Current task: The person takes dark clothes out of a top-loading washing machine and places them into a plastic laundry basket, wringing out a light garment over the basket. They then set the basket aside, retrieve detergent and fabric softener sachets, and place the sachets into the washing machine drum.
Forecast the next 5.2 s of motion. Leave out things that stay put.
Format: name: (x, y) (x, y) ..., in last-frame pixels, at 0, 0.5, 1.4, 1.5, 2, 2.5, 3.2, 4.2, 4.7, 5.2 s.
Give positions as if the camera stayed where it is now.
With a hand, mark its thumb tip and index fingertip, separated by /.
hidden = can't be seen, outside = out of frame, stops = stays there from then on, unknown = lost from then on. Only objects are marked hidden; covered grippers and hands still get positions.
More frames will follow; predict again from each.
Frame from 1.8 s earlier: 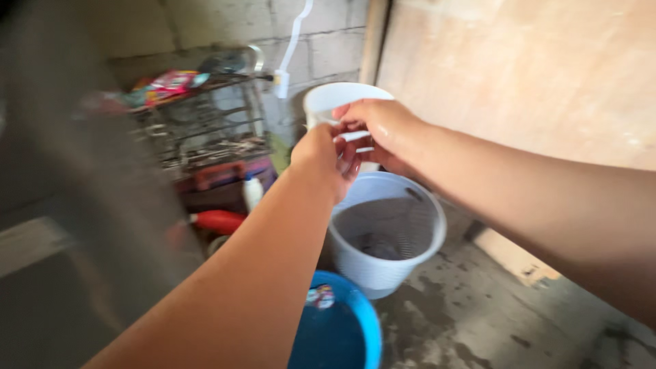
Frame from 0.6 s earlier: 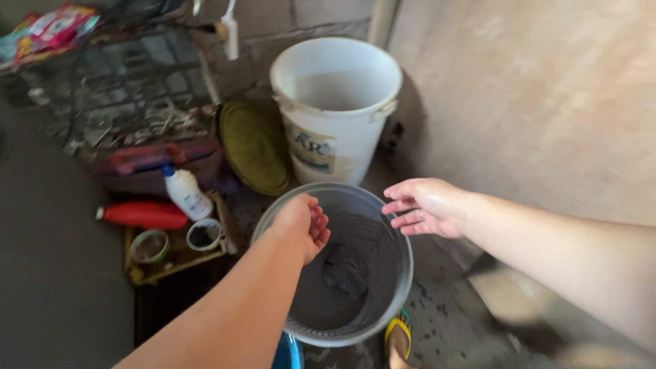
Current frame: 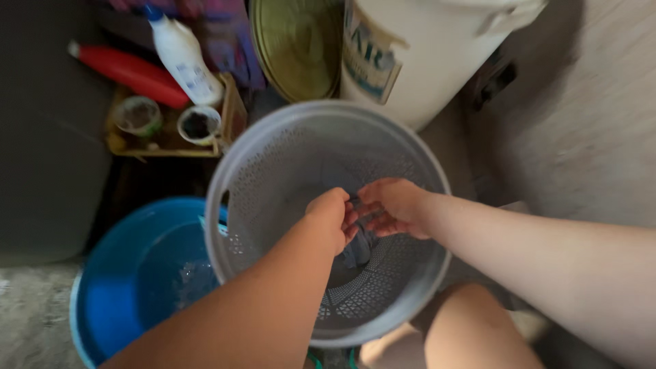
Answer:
wet light blue-gray garment: (356, 246) (356, 246) (377, 238) (376, 236) (369, 208) (341, 117) outside hidden hidden hidden
left hand: (347, 196)/(349, 203) (351, 205)/(355, 206) (350, 213)/(349, 215) (354, 216)/(351, 214) (383, 234)/(360, 181) (323, 179)/(301, 163) outside unknown
right hand: (364, 198)/(359, 197) (353, 217)/(353, 211) (386, 230)/(386, 228) (383, 222)/(386, 218) (372, 188)/(360, 196) (403, 15)/(353, 35) outside/(290, 24) outside outside outside

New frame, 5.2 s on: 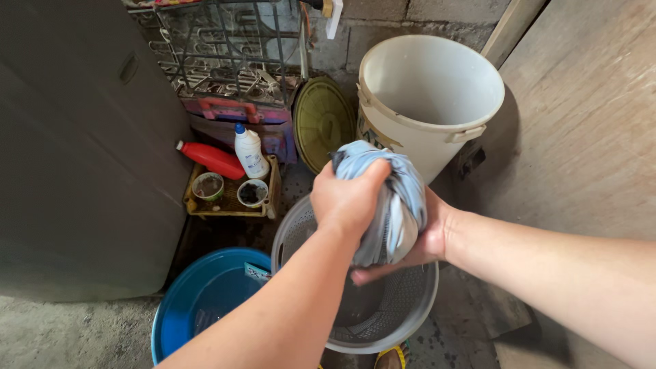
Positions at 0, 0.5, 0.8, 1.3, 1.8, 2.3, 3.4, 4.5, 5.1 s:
wet light blue-gray garment: (387, 203) (368, 196) (378, 194) (383, 185) (384, 167) (394, 171) outside hidden hidden
left hand: (383, 164)/(358, 160) (335, 154)/(340, 173) (356, 147)/(381, 163) (353, 143)/(366, 162) (357, 146)/(387, 152) (365, 124)/(395, 143) outside unknown
right hand: (381, 168)/(343, 205) (359, 154)/(345, 180) (371, 158)/(358, 182) (379, 151)/(368, 161) (377, 133)/(372, 134) (403, 134)/(384, 143) outside unknown

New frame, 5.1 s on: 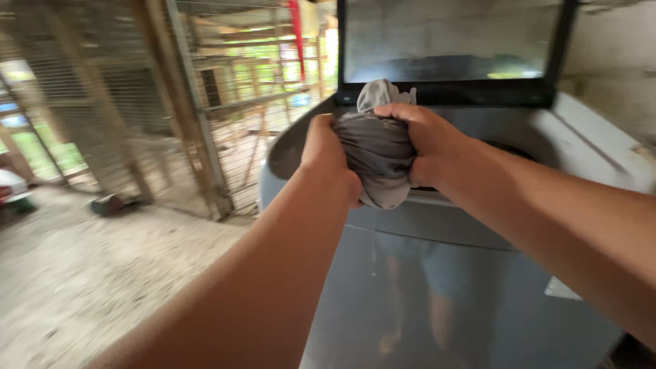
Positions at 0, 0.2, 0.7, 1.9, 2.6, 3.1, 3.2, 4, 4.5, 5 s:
wet light blue-gray garment: (377, 146) (382, 145) (419, 142) hidden hidden hidden hidden hidden hidden hidden
left hand: (330, 117)/(351, 137) (336, 116)/(354, 129) (383, 115)/(395, 123) (445, 129)/(456, 132) outside outside outside outside outside outside
right hand: (379, 109)/(371, 125) (389, 105)/(380, 122) (432, 107)/(419, 126) (448, 133)/(448, 139) outside outside outside outside outside outside

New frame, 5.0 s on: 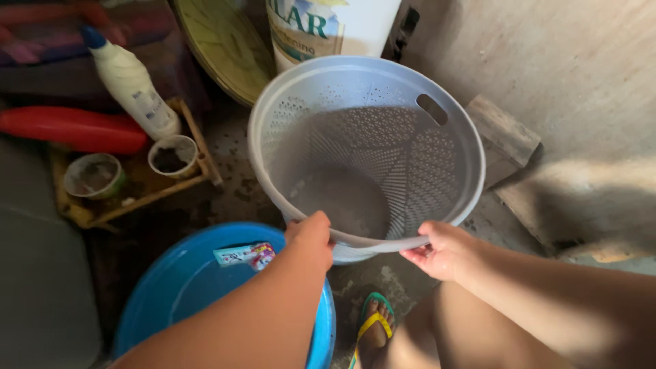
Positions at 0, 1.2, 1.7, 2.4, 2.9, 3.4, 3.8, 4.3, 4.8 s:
gray perforated plastic laundry basket: (365, 162) outside outside outside outside outside outside outside outside
left hand: (326, 218)/(309, 213) outside unknown
right hand: (419, 229)/(415, 236) outside unknown

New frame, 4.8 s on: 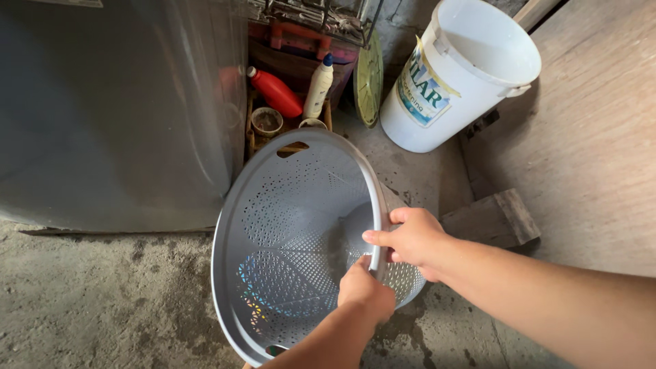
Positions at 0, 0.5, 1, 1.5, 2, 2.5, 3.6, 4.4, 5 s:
gray perforated plastic laundry basket: (313, 244) (317, 225) (331, 235) (355, 223) (381, 217) (386, 243) (382, 240) (370, 269) (373, 262)
left hand: (382, 293)/(367, 255) (378, 269)/(379, 244) (287, 266)/(261, 240) (239, 245)/(222, 237) (288, 195)/(274, 191) (356, 217)/(342, 212) (376, 216)/(347, 215) (366, 219)/(349, 227) (367, 222)/(360, 234)
right hand: (367, 235)/(376, 231) (381, 218)/(384, 216) (438, 237)/(441, 229) (471, 261)/(468, 251) (461, 280)/(459, 284) (473, 296)/(470, 300) (468, 274)/(460, 277) (418, 273)/(398, 250) (432, 256)/(411, 236)

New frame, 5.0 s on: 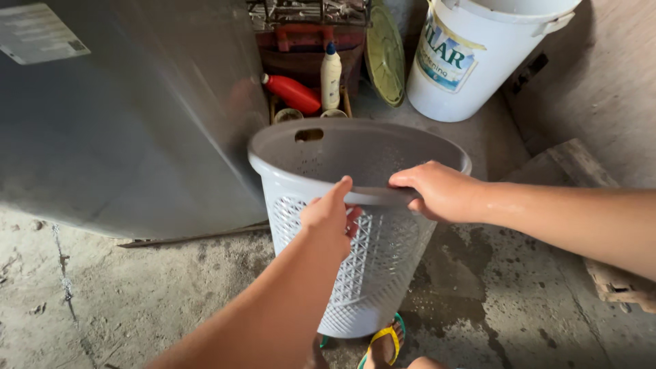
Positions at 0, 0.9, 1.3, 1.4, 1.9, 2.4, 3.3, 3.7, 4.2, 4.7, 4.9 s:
gray perforated plastic laundry basket: (357, 220) (357, 217) (360, 205) (362, 208) (360, 216) (367, 227) (393, 225) (399, 217) (412, 212) (418, 211) (412, 212)
left hand: (345, 182)/(344, 196) (345, 249)/(336, 225) (364, 240)/(355, 222) (368, 242)/(355, 228) (393, 258)/(381, 245) (410, 240)/(394, 233) (395, 200)/(376, 201) (379, 194)/(360, 201) (363, 191)/(360, 203) (339, 192)/(338, 201) (335, 192)/(334, 202)
right hand: (416, 205)/(391, 188) (441, 184)/(418, 186) (450, 173)/(437, 172) (450, 170)/(435, 172) (463, 185)/(449, 186) (479, 195)/(441, 146) (557, 277)/(551, 243) (569, 286)/(556, 246) (555, 273)/(546, 238) (560, 264)/(551, 230) (554, 260)/(544, 230)

